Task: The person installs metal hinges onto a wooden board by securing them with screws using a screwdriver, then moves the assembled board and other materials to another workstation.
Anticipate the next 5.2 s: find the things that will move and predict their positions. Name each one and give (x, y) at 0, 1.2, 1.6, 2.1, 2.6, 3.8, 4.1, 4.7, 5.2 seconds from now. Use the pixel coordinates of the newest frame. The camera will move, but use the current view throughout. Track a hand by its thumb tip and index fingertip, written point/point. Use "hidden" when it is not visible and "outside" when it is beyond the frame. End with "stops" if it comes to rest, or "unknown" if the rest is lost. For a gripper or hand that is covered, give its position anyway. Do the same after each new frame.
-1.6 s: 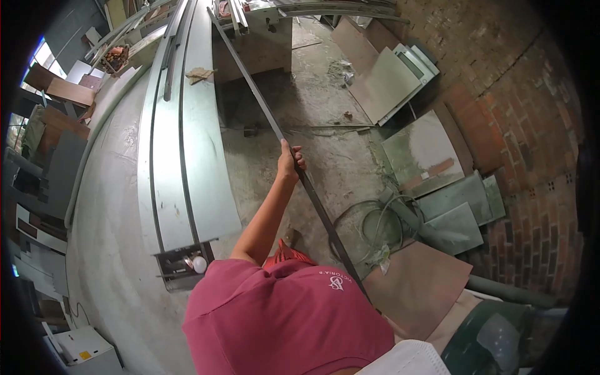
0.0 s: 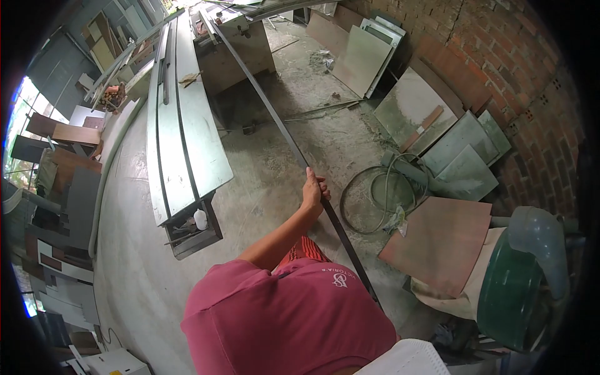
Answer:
long dark edging strip: (286, 134) (272, 119) (268, 97) (276, 102) (271, 93) (242, 61) (240, 50) (239, 38) (227, 33)
left hand: (308, 167)/(322, 179) (280, 131)/(292, 144) (266, 98)/(278, 109) (294, 168)/(301, 178) (298, 152)/(293, 147) (261, 89)/(258, 88) (259, 79)/(256, 79) (251, 65)/(250, 66) (238, 51)/(238, 52)
right hand: (381, 341)/(387, 334) (375, 333)/(361, 340) (366, 281)/(353, 286) (359, 243)/(342, 250) (335, 200)/(322, 210) (277, 114)/(270, 125) (277, 100)/(270, 112) (266, 88)/(266, 97) (247, 67)/(248, 74)

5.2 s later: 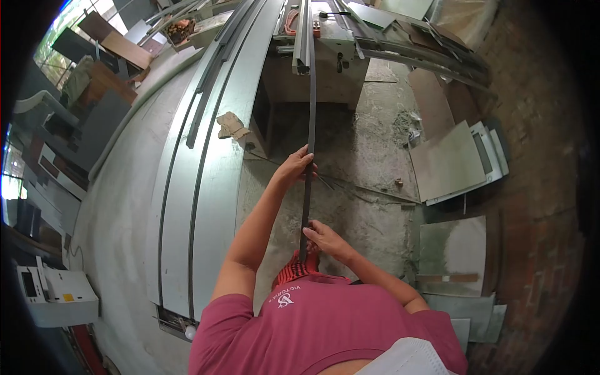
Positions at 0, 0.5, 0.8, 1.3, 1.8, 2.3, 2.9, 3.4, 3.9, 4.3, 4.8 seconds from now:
long dark edging strip: (312, 108) (301, 80) (300, 63) (301, 41) (303, 37) (305, 42) (304, 29) (304, 17) (305, 8) (303, 5) (305, 0)
left hand: (313, 154)/(313, 147) (308, 114)/(310, 111) (310, 101)/(312, 100) (310, 78)/(312, 79) (311, 63)/(311, 69) (308, 106)/(309, 109) (313, 84)/(316, 90) (312, 71)/(316, 78) (298, 112)/(301, 119) (294, 162)/(300, 166) (283, 173)/(285, 178)
right hand: (306, 230)/(304, 231) (295, 172)/(296, 181) (298, 152)/(298, 160) (300, 118)/(302, 128) (303, 96)/(306, 105) (311, 87)/(310, 96) (312, 67)/(312, 75) (319, 71)/(308, 65) (314, 58)/(309, 54) (314, 42)/(308, 42) (312, 33)/(309, 35)

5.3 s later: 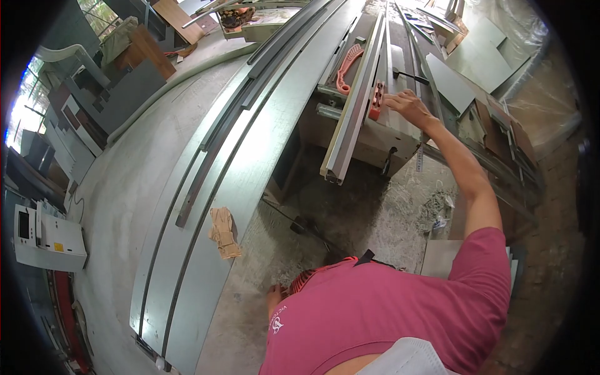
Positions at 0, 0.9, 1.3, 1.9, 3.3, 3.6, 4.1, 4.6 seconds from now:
grey edging strip: (278, 59) (278, 59) (278, 59) (286, 59) (221, 315) (235, 322) (273, 316) (269, 322)
left hand: (278, 283)/(281, 285) (203, 181)/(194, 179) (218, 153)/(207, 148) (258, 102)/(252, 99) outside outside outside outside
right hand: (395, 108)/(388, 103) (448, 155)/(441, 144) (424, 211)/(419, 200) (429, 252)/(427, 246) (224, 309)/(225, 306) (232, 339)/(234, 336) (263, 340)/(264, 336) (267, 333)/(256, 330)

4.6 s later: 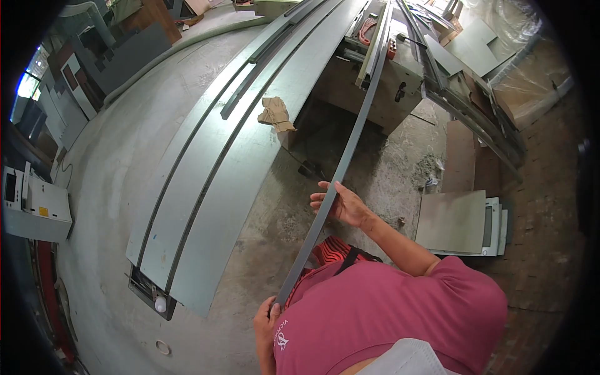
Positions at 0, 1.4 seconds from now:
grey edging strip: (351, 148) (347, 163)
left hand: (279, 304)/(273, 299) (292, 300)/(291, 298)
right hand: (337, 181)/(321, 185) (328, 242)/(318, 233)

